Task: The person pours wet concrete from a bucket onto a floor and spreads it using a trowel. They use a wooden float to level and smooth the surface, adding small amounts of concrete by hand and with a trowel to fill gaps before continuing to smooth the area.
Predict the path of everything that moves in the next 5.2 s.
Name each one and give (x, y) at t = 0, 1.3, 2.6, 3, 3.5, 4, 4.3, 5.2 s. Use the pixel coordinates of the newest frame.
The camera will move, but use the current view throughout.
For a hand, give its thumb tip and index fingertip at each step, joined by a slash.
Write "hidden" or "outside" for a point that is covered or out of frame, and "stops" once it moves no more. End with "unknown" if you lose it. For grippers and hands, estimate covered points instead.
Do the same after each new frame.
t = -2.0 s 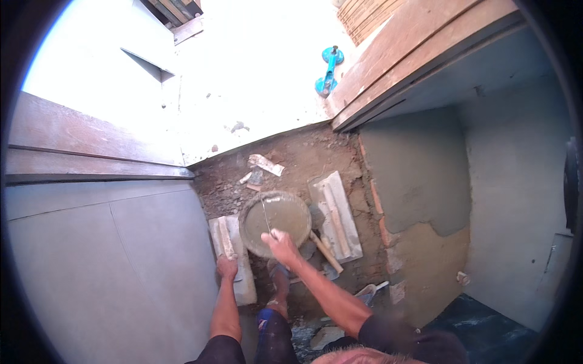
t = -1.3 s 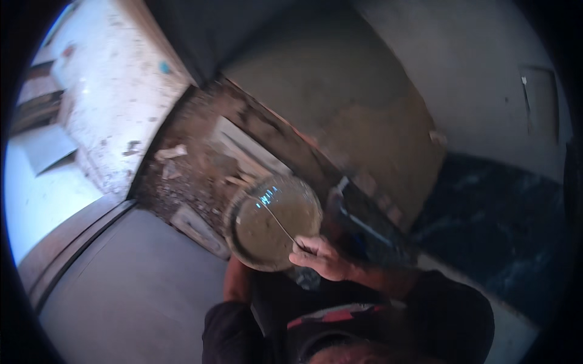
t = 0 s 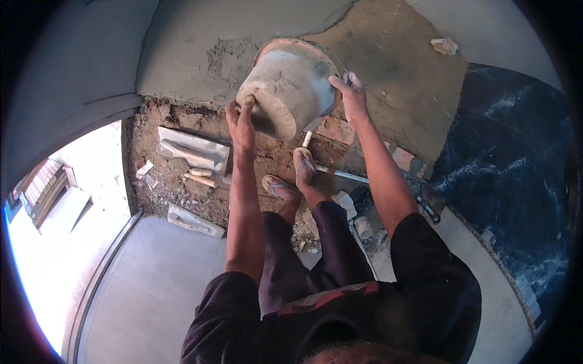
pale cement-crusted bucket with wire handle: (287, 88) (323, 54) (302, 53) (216, 112) (184, 148) (153, 164) (154, 169) (157, 167)
left hand: (249, 99)/(242, 99) (321, 47)/(300, 36) (256, 67)/(255, 49) (201, 142)/(211, 121) (194, 173)/(198, 156) (206, 174)/(205, 177) (200, 175)/(199, 178) (201, 172)/(202, 172)
right hand: (332, 78)/(345, 86) (350, 62)/(346, 61) (356, 65)/(353, 67) (235, 123)/(227, 123) (155, 189)/(157, 188) (135, 197)/(132, 197) (139, 187)/(138, 180) (198, 170)/(199, 163)

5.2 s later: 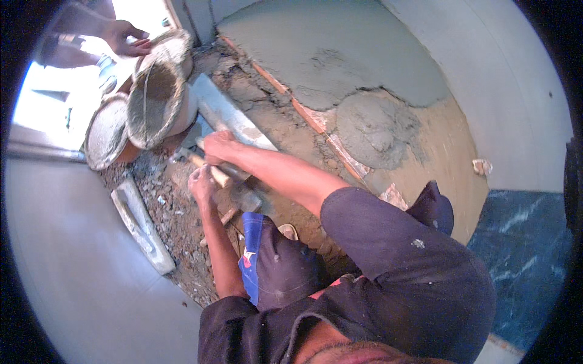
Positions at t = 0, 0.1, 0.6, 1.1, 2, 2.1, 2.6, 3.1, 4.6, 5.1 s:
round-bladed trowel with wooden handle: (197, 139) (198, 135) (346, 113) (385, 132) (401, 117) (398, 116) (369, 133) (393, 141) (390, 178) (388, 182)
left hand: (203, 165)/(203, 168) (202, 168)/(203, 170) (197, 171)/(198, 174) (183, 167)/(179, 171) (214, 170)/(204, 165) (221, 169)/(211, 163) (243, 161)/(226, 151) (252, 161)/(238, 151) (259, 164)/(248, 155) (272, 172)/(262, 163)
right hand: (207, 155)/(212, 149) (203, 151)/(213, 144) (381, 144)/(376, 127) (398, 151)/(405, 142) (414, 123)/(407, 132) (406, 120)/(400, 131) (372, 136)/(370, 151) (403, 166)/(410, 161) (409, 194)/(408, 194) (404, 196)/(402, 203)

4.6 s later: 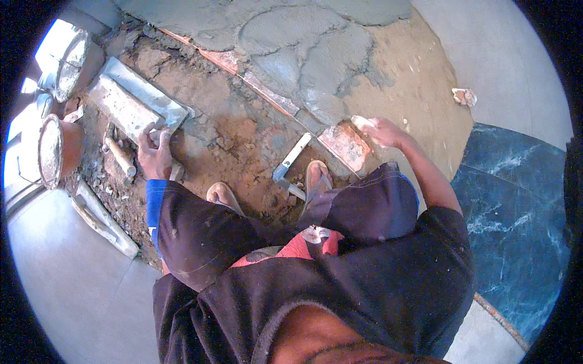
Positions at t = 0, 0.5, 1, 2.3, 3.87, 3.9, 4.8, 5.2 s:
large rectangular wooden float: (138, 103) (138, 103) (138, 103) (137, 102) (173, 59) (175, 62) (345, 71) (320, 54)
round-bladed trowel with wooden handle: (335, 111) (335, 116) (323, 100) (272, 60) (261, 147) stops
left hand: (164, 131)/(153, 124) (181, 134)/(172, 127) (169, 136)/(159, 131) (151, 110)/(136, 114) (174, 96)/(161, 91) (177, 94)/(163, 88) (209, 62)/(199, 49) (177, 83)/(162, 73)
right hand: (364, 128)/(365, 129) (359, 131)/(359, 139) (354, 115)/(361, 104) (297, 81)/(306, 78) (361, 73)/(357, 67) (335, 73)/(331, 66) (346, 66)/(346, 73) (317, 52)/(317, 57)

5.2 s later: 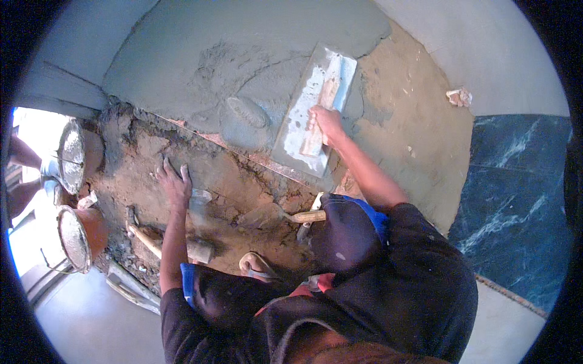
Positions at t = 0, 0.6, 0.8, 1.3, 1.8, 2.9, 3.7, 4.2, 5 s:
large rectangular wooden float: (316, 111) (274, 94) (323, 117) (258, 100) (243, 70) (234, 83) (253, 123) (221, 108) (239, 67)
right hand: (312, 109)/(314, 114) (273, 96)/(275, 98) (322, 118)/(323, 120) (252, 98)/(253, 101) (244, 79)/(247, 76) (228, 79)/(228, 80) (275, 134)/(276, 110) (228, 111)/(234, 97) (255, 66)/(257, 57)

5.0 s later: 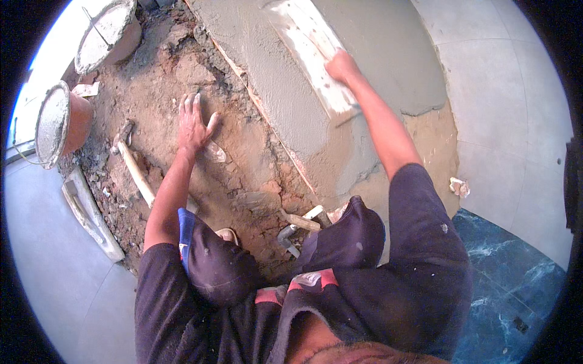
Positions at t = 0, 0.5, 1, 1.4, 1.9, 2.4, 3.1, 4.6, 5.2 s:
large rectangular wooden float: (314, 56) (314, 72) (366, 88) (377, 142) (337, 76) (341, 58) (312, 48) (365, 132) (308, 140)
left hand: (216, 113)/(198, 94) (214, 117)/(196, 97) (213, 115)/(198, 95) (211, 115)/(195, 96) (212, 116)/(195, 97) (213, 117)/(196, 96) (218, 116)/(200, 96) (211, 112)/(195, 94) (215, 125)/(195, 111)
right hand: (329, 65)/(334, 59) (335, 82)/(338, 73) (374, 94)/(381, 91) (379, 148)/(379, 150) (341, 74)/(339, 76) (342, 61)/(343, 63) (306, 44)/(309, 46) (371, 147)/(376, 138) (327, 164)/(333, 148)

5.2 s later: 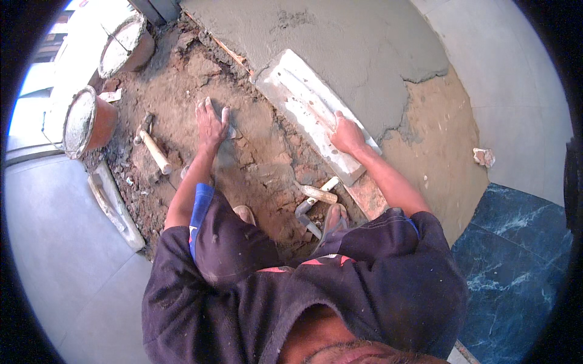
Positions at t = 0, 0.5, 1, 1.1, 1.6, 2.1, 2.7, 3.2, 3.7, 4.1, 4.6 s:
large rectangular wooden float: (315, 114) (342, 59) (317, 62) (290, 72) (219, 97) (226, 101) stops
round-bladed trowel with wooden handle: (288, 182) (288, 182) (288, 182) (288, 182) (288, 182) (288, 182) (285, 178) (295, 182) (304, 184) (303, 158) (320, 134)
claw hammer with pale wooden handle: (153, 148) (153, 148) (153, 148) (153, 148) (156, 144) (145, 166) (134, 147) stops
pale cement-crusted bucket with wire handle: (127, 45) (127, 45) (127, 45) (127, 45) (127, 45) (127, 45) (127, 45) (128, 46) (132, 76) (151, 142) (237, 163)
left hand: (227, 109)/(207, 98) (225, 109)/(207, 98) (218, 100)/(198, 96) (215, 91)/(195, 87) (167, 141)/(145, 142) (147, 169)/(137, 164) (122, 150)/(115, 143) (117, 26)/(121, 23) (96, 59)/(99, 69) (79, 113)/(89, 123) (197, 157)/(197, 169)
right hand: (335, 131)/(339, 116) (355, 65)/(359, 58) (331, 69)/(336, 61) (308, 76)/(310, 66) (238, 96)/(241, 76) (246, 104)/(248, 88) (290, 178)/(291, 165) (324, 206)/(325, 189) (333, 210)/(334, 190) (333, 194)/(335, 176) (372, 177)/(375, 152)

